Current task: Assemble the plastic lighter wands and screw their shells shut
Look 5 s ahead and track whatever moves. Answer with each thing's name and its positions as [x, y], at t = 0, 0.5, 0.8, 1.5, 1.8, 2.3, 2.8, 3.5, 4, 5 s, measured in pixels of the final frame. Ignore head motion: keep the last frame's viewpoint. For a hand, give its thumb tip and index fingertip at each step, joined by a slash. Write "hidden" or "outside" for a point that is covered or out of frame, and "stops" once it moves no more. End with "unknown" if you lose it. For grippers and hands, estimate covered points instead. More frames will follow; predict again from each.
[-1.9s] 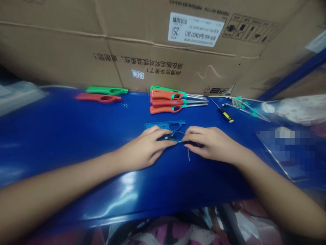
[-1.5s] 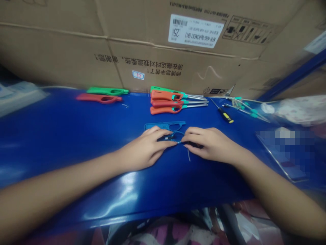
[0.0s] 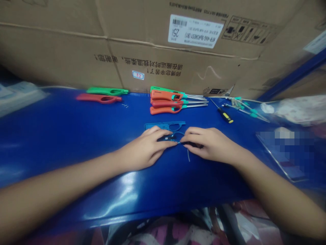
small green plastic trigger: hidden hidden hidden hidden hidden hidden [235, 101] [236, 96] [191, 118] [193, 122]
left hand: [165, 148]/[178, 145] [166, 144]/[171, 136] [166, 144]/[171, 137] [165, 145]/[173, 140] [165, 146]/[173, 140] stops
right hand: [187, 145]/[181, 144] [187, 145]/[182, 142] [191, 131]/[187, 128] [236, 110]/[236, 101] [237, 107]/[237, 101] [237, 109]/[244, 107] [231, 103]/[236, 99] [227, 91]/[229, 90] [187, 124]/[188, 114] [190, 123]/[196, 122]

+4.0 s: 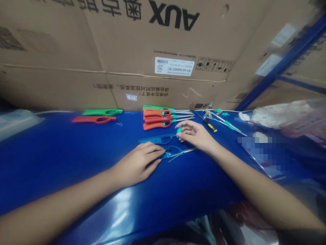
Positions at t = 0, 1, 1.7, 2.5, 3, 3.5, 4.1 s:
small green plastic trigger: [179, 132] [183, 135] [185, 138] [177, 146] [182, 139] [180, 138] [174, 151]
right hand: [176, 137]/[177, 129] [180, 136]/[185, 135] [189, 139]/[186, 138] [184, 148]/[181, 150] [189, 143]/[189, 143] [181, 141]/[185, 143] [179, 152]/[180, 154]

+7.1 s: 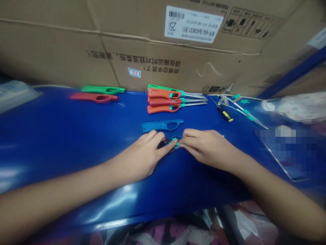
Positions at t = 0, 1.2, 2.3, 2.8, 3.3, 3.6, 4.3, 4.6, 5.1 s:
translucent lighter gas tank: [223, 100] [223, 100] [223, 100] [223, 100] [224, 100] [224, 101] [177, 110] [158, 129] [162, 142]
left hand: [159, 152]/[177, 142] [161, 152]/[177, 143] [163, 151]/[172, 143] [163, 152]/[173, 143] [163, 152]/[175, 142] [163, 152]/[175, 143] [167, 142]/[173, 131] [164, 135]/[168, 131] [170, 146]/[167, 141]
right hand: [183, 145]/[183, 147] [183, 144]/[181, 144] [179, 146]/[174, 146] [223, 100]/[221, 95] [217, 101]/[216, 103] [216, 102]/[215, 104] [190, 120]/[182, 115] [174, 157]/[158, 148] [180, 151]/[179, 152]

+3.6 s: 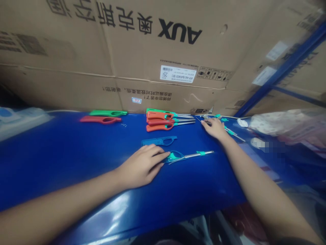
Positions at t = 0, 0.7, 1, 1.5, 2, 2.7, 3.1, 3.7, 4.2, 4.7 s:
translucent lighter gas tank: [207, 120] [171, 129] [159, 143] [162, 153] [159, 156] stops
left hand: [162, 164]/[171, 155] [165, 154]/[169, 145] [162, 148]/[165, 145] [168, 158]/[164, 154] [166, 160]/[166, 156] [165, 158]/[167, 152] [166, 159]/[168, 153] stops
right hand: [202, 121]/[202, 122] [181, 136]/[175, 133] [171, 166]/[158, 158] [176, 162]/[175, 163] [172, 158]/[173, 158] [173, 157]/[171, 159] [172, 156]/[172, 159] [172, 156]/[172, 160] stops

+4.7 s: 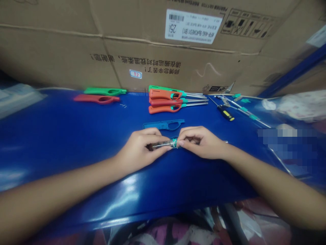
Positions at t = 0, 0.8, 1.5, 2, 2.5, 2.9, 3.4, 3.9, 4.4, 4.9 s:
left hand: [171, 148]/[173, 142] [171, 149]/[174, 144] [169, 146]/[172, 142] [169, 146]/[173, 142] [169, 145]/[172, 142] [170, 145]/[172, 141] [170, 144]/[173, 142] [169, 144]/[173, 141] [169, 144]/[172, 137] [159, 148]/[162, 143]
right hand: [178, 143]/[179, 149] [177, 145]/[176, 149] [177, 139]/[180, 141] [176, 139]/[177, 141] [177, 138]/[178, 140] [177, 136]/[179, 137] [175, 138]/[178, 139] [176, 136]/[179, 138] [180, 133]/[179, 136] [181, 140]/[178, 141]

